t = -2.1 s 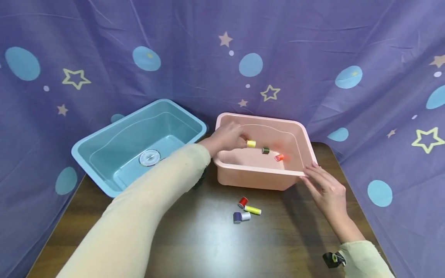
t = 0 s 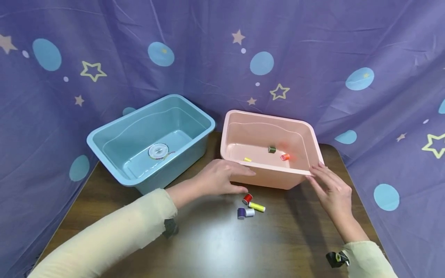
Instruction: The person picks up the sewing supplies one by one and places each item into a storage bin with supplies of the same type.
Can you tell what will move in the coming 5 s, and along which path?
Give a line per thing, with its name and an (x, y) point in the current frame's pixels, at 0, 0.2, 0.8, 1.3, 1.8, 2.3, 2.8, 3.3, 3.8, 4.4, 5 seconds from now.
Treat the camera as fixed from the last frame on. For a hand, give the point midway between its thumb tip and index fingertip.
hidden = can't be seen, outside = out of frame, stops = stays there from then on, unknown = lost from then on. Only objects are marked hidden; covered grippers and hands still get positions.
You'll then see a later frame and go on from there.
purple thread spool: (241, 213) (241, 213) (241, 213) (241, 213) (241, 213) (241, 212) (239, 207) (240, 199) (241, 192) (248, 175) (255, 155)
left hand: (246, 184) (244, 192) (236, 201) (236, 208) (239, 213) (239, 214) (236, 209) (237, 201) (237, 193) (245, 178) (252, 156)

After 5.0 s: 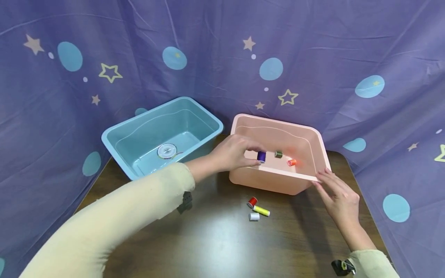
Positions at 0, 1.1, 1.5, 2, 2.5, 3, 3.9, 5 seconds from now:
purple thread spool: (261, 157) (269, 135) (268, 135) (270, 137) (279, 140) (280, 139) (269, 161) (269, 161)
left hand: (258, 159) (266, 136) (264, 137) (266, 139) (276, 143) (276, 141) (279, 139) (262, 145)

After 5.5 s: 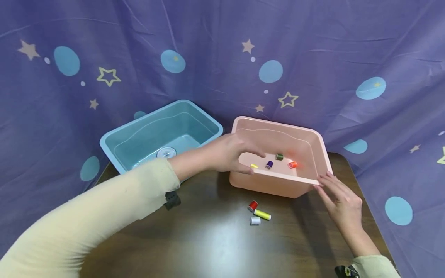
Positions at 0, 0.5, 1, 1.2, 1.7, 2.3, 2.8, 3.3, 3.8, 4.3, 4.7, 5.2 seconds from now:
red thread spool: (252, 206) (252, 206) (252, 206) (252, 206) (252, 206) (252, 206) (252, 206) (253, 206) (251, 208) (251, 205) (253, 202) (259, 193)
left hand: (254, 165) (248, 185) (244, 200) (245, 200) (245, 203) (249, 203) (250, 205) (250, 206) (249, 209) (248, 207) (250, 203) (256, 194)

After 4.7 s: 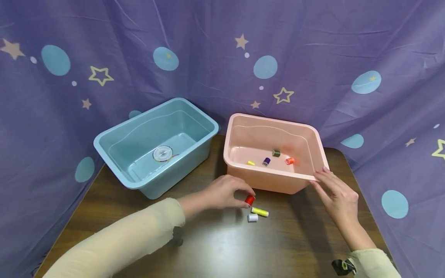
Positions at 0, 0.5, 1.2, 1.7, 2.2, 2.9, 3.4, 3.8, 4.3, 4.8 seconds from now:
red thread spool: (250, 200) (255, 191) (259, 158) (263, 142) (263, 138) (263, 140) (263, 140) (265, 138) (265, 139) (254, 153)
left hand: (247, 201) (253, 192) (256, 159) (260, 144) stops

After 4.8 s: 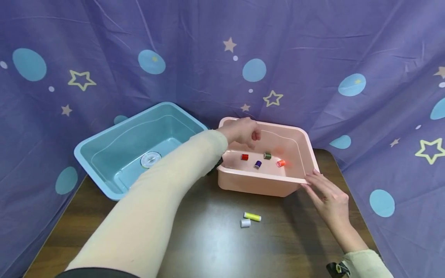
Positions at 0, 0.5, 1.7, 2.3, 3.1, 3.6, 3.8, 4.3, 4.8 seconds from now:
left hand: (251, 145) (255, 145) (250, 180) (244, 207) (241, 219) (241, 226) (242, 226) (243, 225) (242, 218)

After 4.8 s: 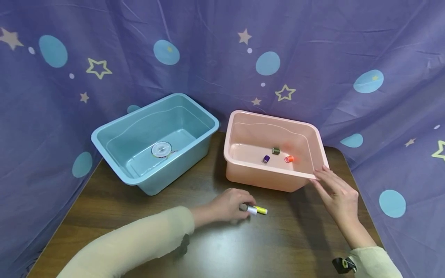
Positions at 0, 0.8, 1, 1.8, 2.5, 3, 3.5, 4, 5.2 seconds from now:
white thread spool: (252, 210) (260, 192) (262, 186) (268, 150) (274, 134) (283, 134) (287, 138) (278, 145) (256, 160)
left hand: (248, 211) (256, 192) (257, 186) (262, 151) (269, 134) (278, 133) (282, 138) (273, 145) (265, 146)

